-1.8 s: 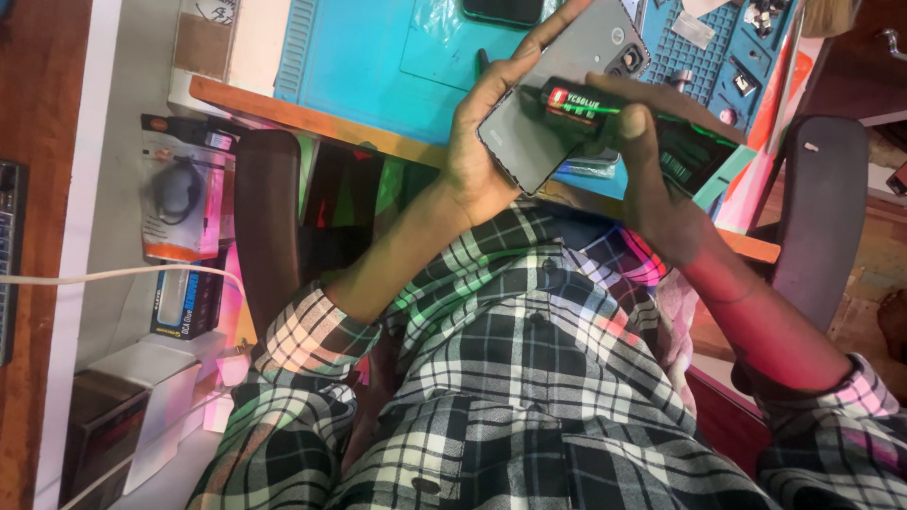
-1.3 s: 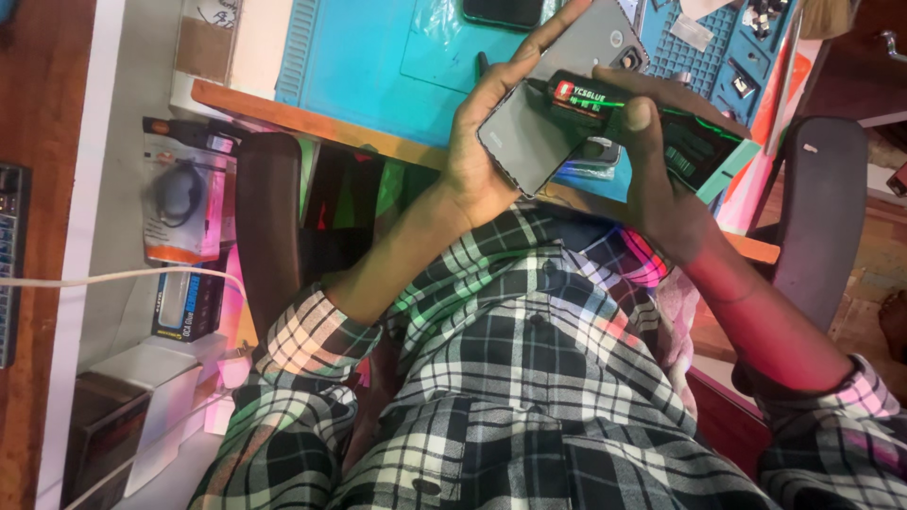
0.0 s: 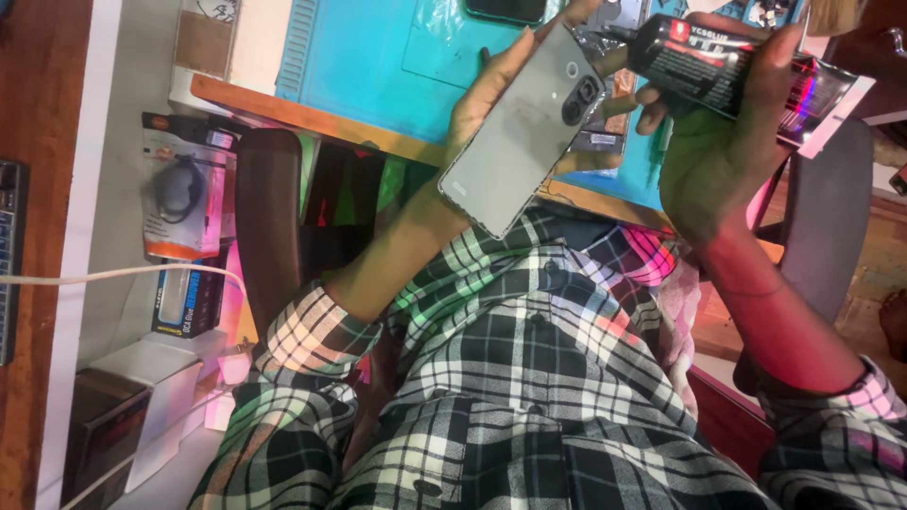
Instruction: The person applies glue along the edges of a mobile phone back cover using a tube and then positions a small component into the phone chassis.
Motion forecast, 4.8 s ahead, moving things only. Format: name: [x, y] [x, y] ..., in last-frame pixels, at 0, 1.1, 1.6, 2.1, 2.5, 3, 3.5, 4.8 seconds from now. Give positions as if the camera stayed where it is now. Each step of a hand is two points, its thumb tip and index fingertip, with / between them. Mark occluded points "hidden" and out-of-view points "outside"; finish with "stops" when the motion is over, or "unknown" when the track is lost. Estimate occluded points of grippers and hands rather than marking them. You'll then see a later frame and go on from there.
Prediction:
black glue tube: [737, 78] [615, 174] [613, 172] [621, 161] [619, 160] [625, 149] [633, 142] [630, 142]
left hand: [514, 39]/[584, 12] [522, 40]/[596, 16] [520, 41]/[595, 19] [521, 41]/[594, 21] [518, 41]/[592, 21] [516, 41]/[592, 22] [520, 40]/[592, 22] [520, 47]/[587, 31]
right hand: [796, 74]/[700, 50] [586, 163]/[581, 122] [588, 160]/[577, 116] [596, 142]/[584, 103] [596, 142]/[583, 105] [605, 126]/[590, 99] [620, 123]/[603, 90] [611, 120]/[601, 85]

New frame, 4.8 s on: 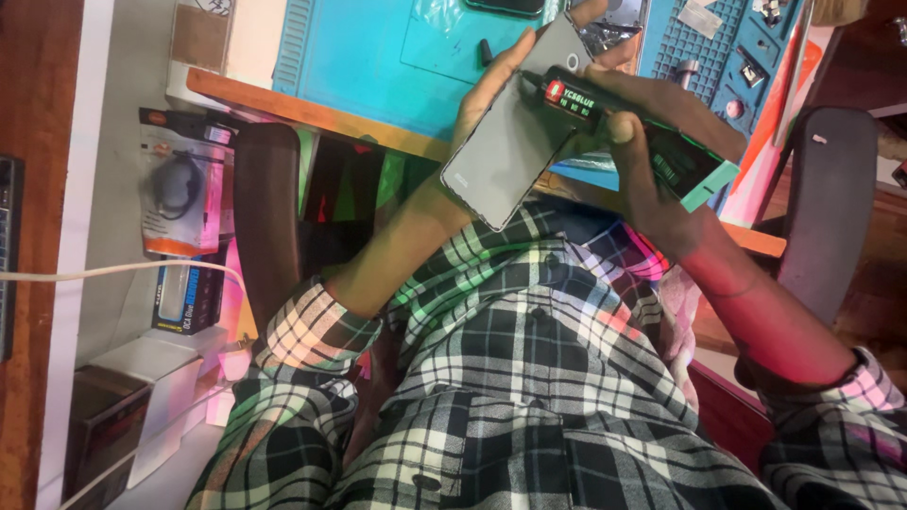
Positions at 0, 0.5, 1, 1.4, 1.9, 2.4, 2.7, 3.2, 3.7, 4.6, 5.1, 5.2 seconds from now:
black glue tube: [633, 133] [638, 125] [643, 122] [646, 119] [648, 115] [646, 115] [656, 109] [649, 114] stops
right hand: [615, 110]/[604, 75] [622, 101]/[611, 66] [634, 107]/[616, 71] [624, 92]/[614, 65] [634, 90]/[622, 56] [631, 92]/[620, 57] [635, 80]/[626, 50] [627, 86]/[619, 55] [627, 91]/[623, 66] [632, 92]/[621, 62] stops

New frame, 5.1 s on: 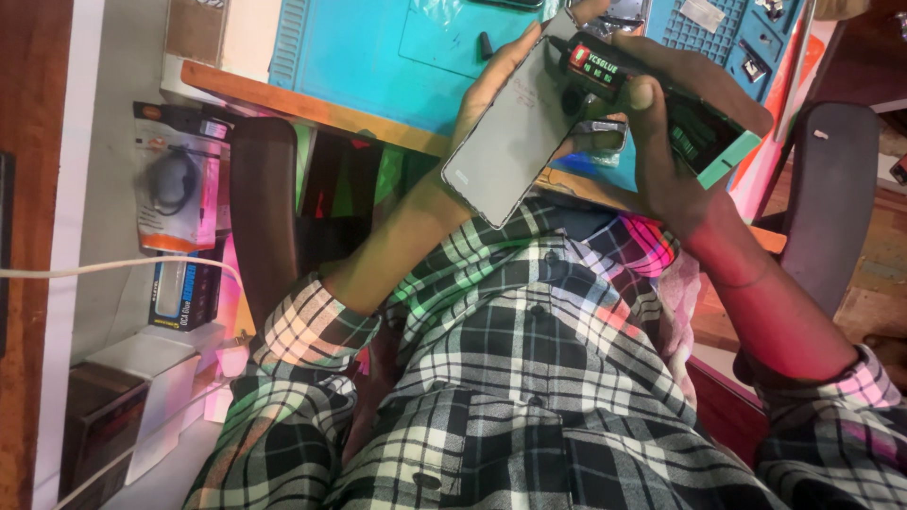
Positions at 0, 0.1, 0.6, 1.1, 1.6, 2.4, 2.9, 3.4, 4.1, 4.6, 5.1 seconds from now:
black glue tube: [655, 105] [652, 106] [657, 103] [659, 99] [668, 92] [676, 85] [678, 81] [716, 64] [722, 18] [674, 45] [680, 42]
left hand: [522, 30]/[596, 16] [522, 29]/[595, 21] [525, 28]/[599, 25] [524, 28]/[596, 19] [524, 32]/[595, 25] [523, 32]/[595, 32] [523, 33]/[595, 32] [524, 25]/[600, 33] [499, 44]/outside [502, 100]/[592, 4] [430, 76]/[501, 43]
right hand: [637, 80]/[628, 52] [636, 83]/[629, 51] [639, 81]/[630, 47] [636, 72]/[634, 35] [650, 64]/[638, 38] [657, 61]/[646, 23] [658, 60]/[651, 20] [723, 60]/[677, 26] outside [690, 34]/[624, 12] [694, 56]/[648, 33]

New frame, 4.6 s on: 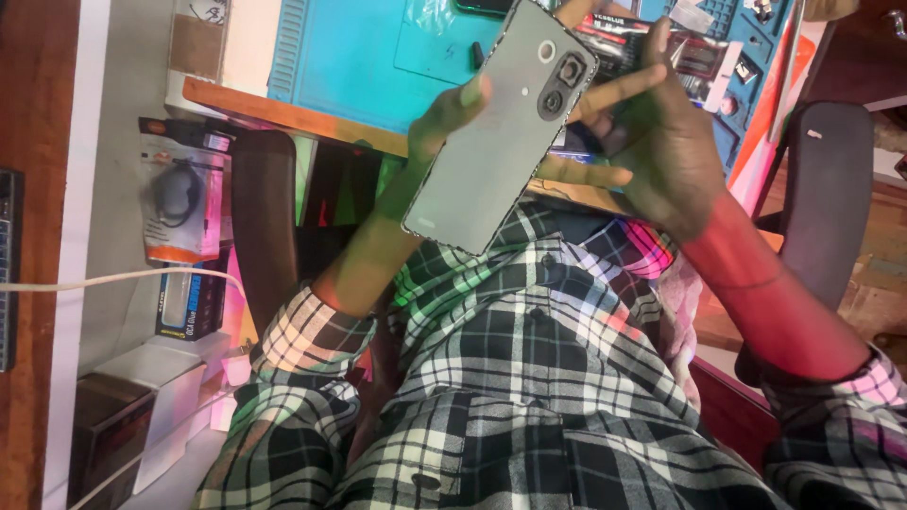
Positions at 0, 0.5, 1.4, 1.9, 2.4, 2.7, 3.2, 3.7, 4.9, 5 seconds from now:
grey phone back cover: [499, 126] [505, 129] [386, 85] [338, 107] [437, 134] [464, 161] [469, 160] [468, 162] [457, 169] [456, 173]
black glue tube: [659, 54] [667, 50] [496, 71] [452, 78] [539, 104] [539, 133] [543, 140] [543, 141] [540, 152] [546, 157]
small black glue cap: [476, 55] [476, 55] hidden hidden hidden hidden hidden hidden [550, 16] [549, 37]
left hand: [490, 111]/[577, 17] [423, 89]/[492, 55] [285, 39]/[352, 5] [269, 30]/outside [419, 128]/[529, 44] [473, 168]/[577, 75] [477, 173]/[578, 70] [478, 172]/[578, 74] [458, 172]/[591, 88] [457, 171]/[592, 89]
right hand: [673, 44]/[611, 22] [680, 63]/[636, 42] [486, 93]/[485, 49] [504, 54]/[489, 18] unknown

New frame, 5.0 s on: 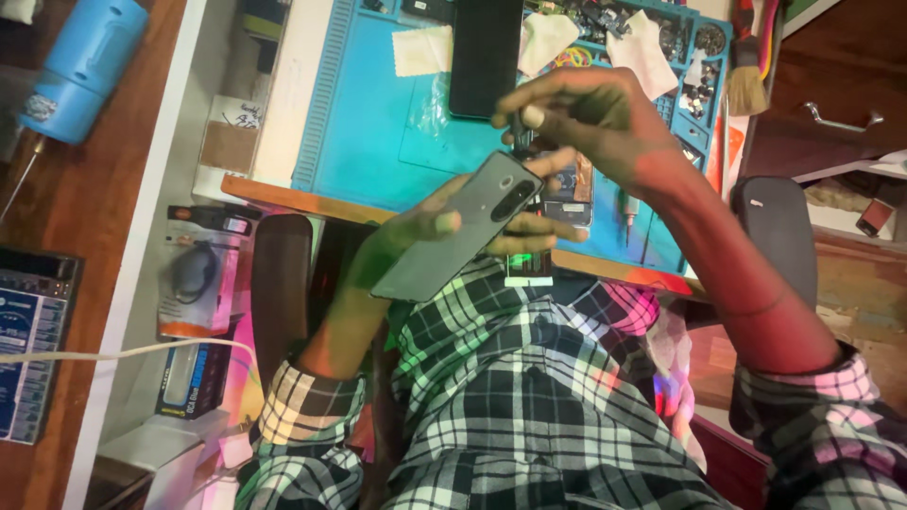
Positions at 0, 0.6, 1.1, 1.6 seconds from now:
grey phone back cover: [458, 229] [465, 224] [360, 146] [367, 142]
black glue tube: [529, 213] [538, 216] [456, 128] [416, 106]
left hand: [463, 225]/[559, 161] [463, 225]/[552, 168] [352, 119]/[451, 60] [377, 85]/[365, 4]
right hand: [530, 113]/[509, 106] [552, 113]/[529, 112] [597, 39]/[574, 55] [585, 56]/[571, 68]

